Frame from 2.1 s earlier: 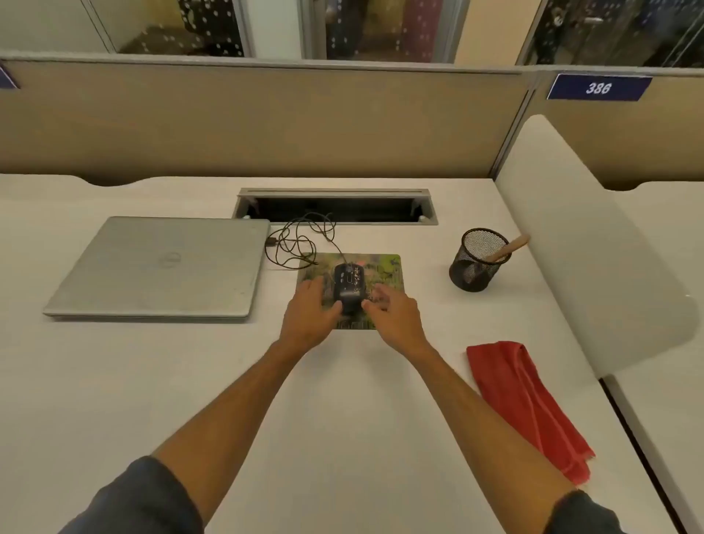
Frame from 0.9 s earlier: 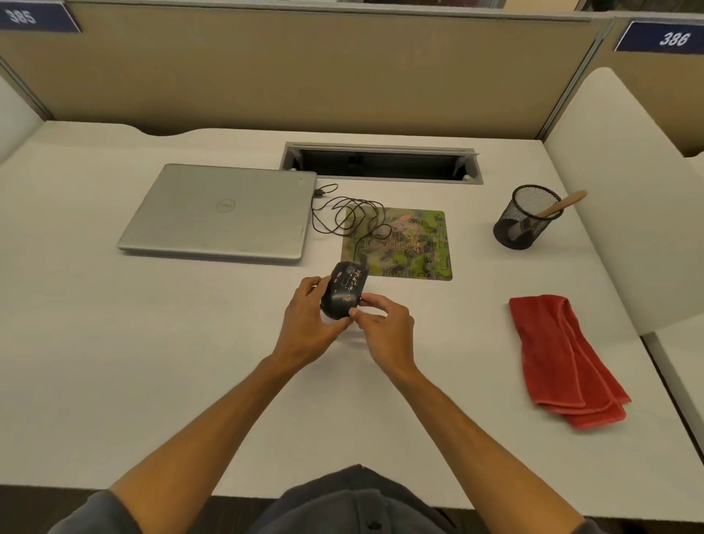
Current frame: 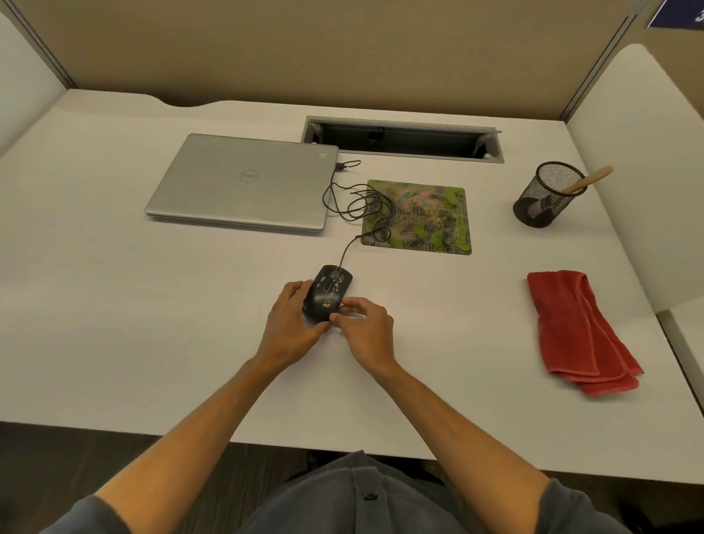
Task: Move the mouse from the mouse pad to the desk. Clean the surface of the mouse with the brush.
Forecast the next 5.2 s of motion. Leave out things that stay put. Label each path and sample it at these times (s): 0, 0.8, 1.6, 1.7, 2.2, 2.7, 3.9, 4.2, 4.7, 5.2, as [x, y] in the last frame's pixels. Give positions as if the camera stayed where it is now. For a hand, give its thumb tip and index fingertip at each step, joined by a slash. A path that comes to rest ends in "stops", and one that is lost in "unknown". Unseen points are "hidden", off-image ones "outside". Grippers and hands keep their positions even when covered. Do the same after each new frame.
small wooden-handled brush: [571, 189] [571, 189] [569, 185] [566, 182] [589, 174] [429, 269] [379, 275] [371, 262] stops
left hand: [334, 323]/[310, 283] [428, 297]/[418, 267] [438, 278]/[421, 251] [438, 279]/[421, 251] [436, 292]/[424, 263] [414, 299]/[411, 263] [334, 312]/[311, 290] stops
right hand: [333, 315]/[341, 303] [494, 243]/[497, 238] [582, 173]/[583, 177] [581, 174]/[577, 180] [600, 165]/[597, 165] [447, 251]/[437, 255] [381, 269]/[377, 271] [372, 255]/[367, 258] [377, 248]/[373, 256] [369, 252]/[364, 255]

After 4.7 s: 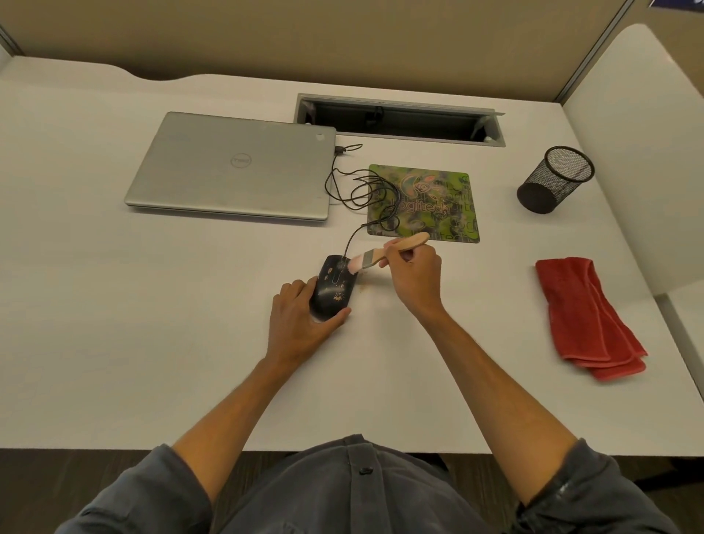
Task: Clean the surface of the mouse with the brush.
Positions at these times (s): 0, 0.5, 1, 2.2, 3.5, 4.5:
small wooden-handled brush: [388, 251] [385, 250] [376, 278] [356, 293] [397, 264] [417, 254]
right hand: [392, 240]/[386, 247] [385, 244]/[379, 247] [377, 272]/[372, 272] [356, 285]/[348, 292] [396, 254]/[391, 255] [423, 246]/[417, 247]

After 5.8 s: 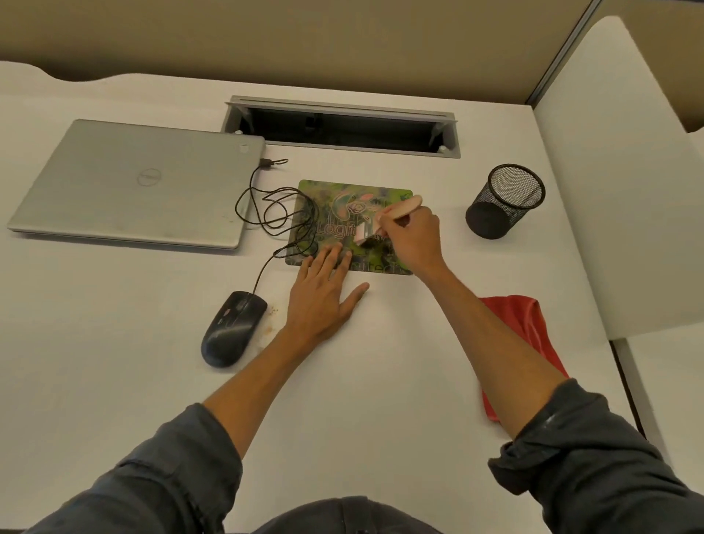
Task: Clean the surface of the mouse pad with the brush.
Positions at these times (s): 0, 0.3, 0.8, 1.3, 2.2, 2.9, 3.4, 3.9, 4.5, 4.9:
small wooden-handled brush: [387, 218] [428, 220] [421, 208] [415, 196] [396, 180] [423, 177] [414, 199] [432, 218] [396, 233] [423, 245]
right hand: [384, 211]/[385, 221] [424, 213]/[426, 224] [419, 206]/[425, 216] [412, 197]/[421, 199] [396, 176]/[403, 178] [421, 178]/[427, 182] [415, 198]/[420, 204] [439, 215]/[441, 225] [396, 241]/[394, 241] [422, 242]/[418, 249]

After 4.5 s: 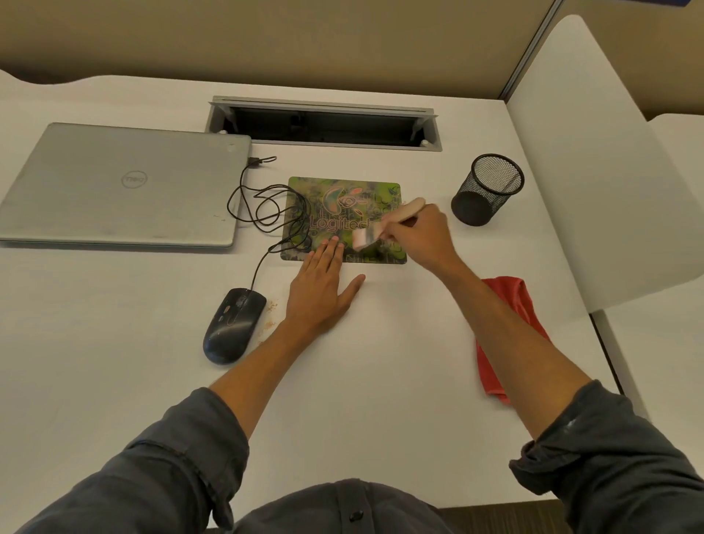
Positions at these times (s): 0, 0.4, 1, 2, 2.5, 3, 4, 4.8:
small wooden-handled brush: [388, 222] [415, 233] [407, 201] [417, 185] [421, 201] [418, 176] [425, 180] [430, 203]
right hand: [389, 230]/[387, 231] [414, 230]/[410, 237] [407, 199]/[409, 210] [412, 185]/[417, 191] [421, 198]/[426, 203] [418, 174]/[426, 177] [425, 180]/[433, 184] [431, 206]/[436, 213]

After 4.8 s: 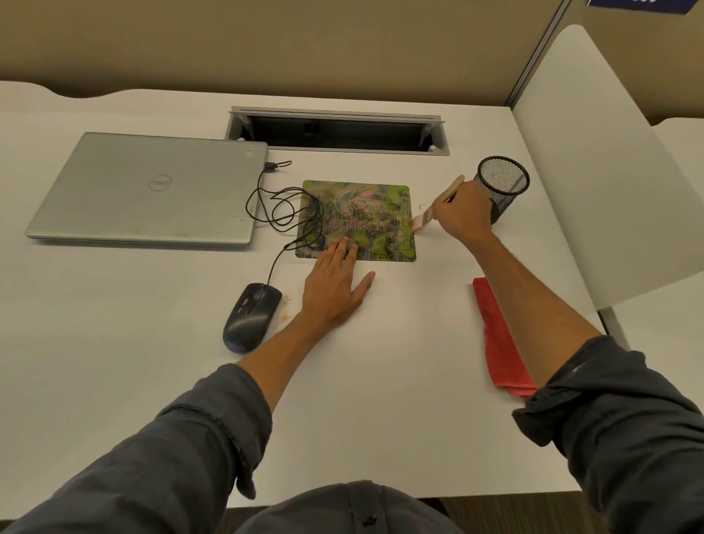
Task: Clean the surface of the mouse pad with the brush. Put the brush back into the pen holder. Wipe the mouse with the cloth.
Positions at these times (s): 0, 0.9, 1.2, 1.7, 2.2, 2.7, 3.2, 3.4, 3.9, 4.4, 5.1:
small wooden-handled brush: [438, 204] [409, 256] [423, 246] [547, 156] [498, 178] stops
red cloth: [506, 338] [506, 338] [506, 338] [506, 338] [506, 338] [506, 338] [530, 340] [494, 331] [351, 340] [308, 336] [280, 342]
left hand: [369, 272]/[351, 244] [373, 278]/[378, 256] [389, 254]/[394, 230] [386, 270]/[378, 243] [385, 271]/[378, 244] [385, 278]/[374, 252] [362, 309]/[352, 285] [326, 320]/[317, 295] [263, 344]/[221, 312] [262, 343]/[231, 320] [247, 348]/[233, 341]
right hand: [439, 205]/[443, 212] [408, 260]/[406, 256] [433, 247]/[439, 240] [562, 138]/[562, 148] [535, 170]/[535, 171] [500, 278]/[513, 259] [506, 303]/[512, 283] [498, 287]/[504, 268] [361, 287]/[358, 273] [294, 284]/[299, 262] [236, 332]/[225, 316]

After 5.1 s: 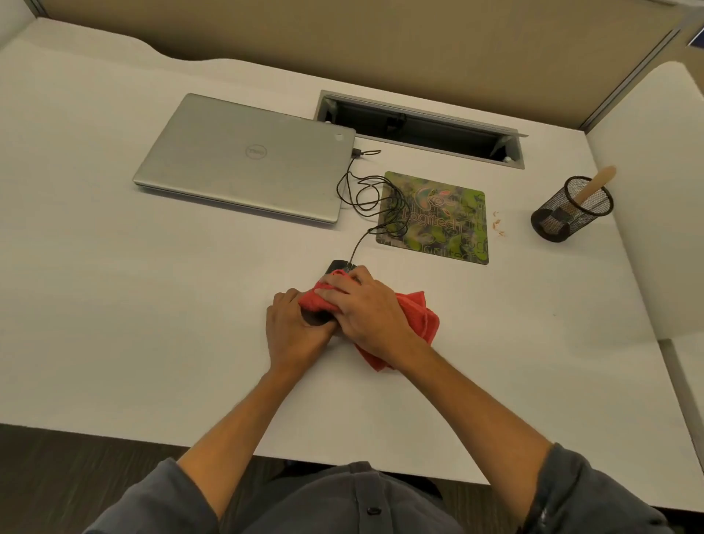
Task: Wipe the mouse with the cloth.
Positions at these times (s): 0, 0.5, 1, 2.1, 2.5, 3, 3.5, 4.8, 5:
red cloth: [380, 317] [382, 292] [378, 312] [380, 309] [381, 333] [389, 340] [398, 355] [391, 344] [389, 337]
left hand: [335, 319]/[322, 310] [352, 315]/[320, 299] [347, 312]/[319, 306] [350, 314]/[319, 301] [329, 320]/[320, 302] [355, 325]/[316, 279] [345, 320]/[321, 287] stops
right hand: [331, 302]/[319, 285] [339, 260]/[333, 258] [326, 285]/[316, 278] [330, 278]/[327, 265] [335, 316]/[321, 303] [349, 287]/[346, 265] [344, 316]/[334, 293] [339, 310]/[328, 290] [343, 308]/[327, 286]

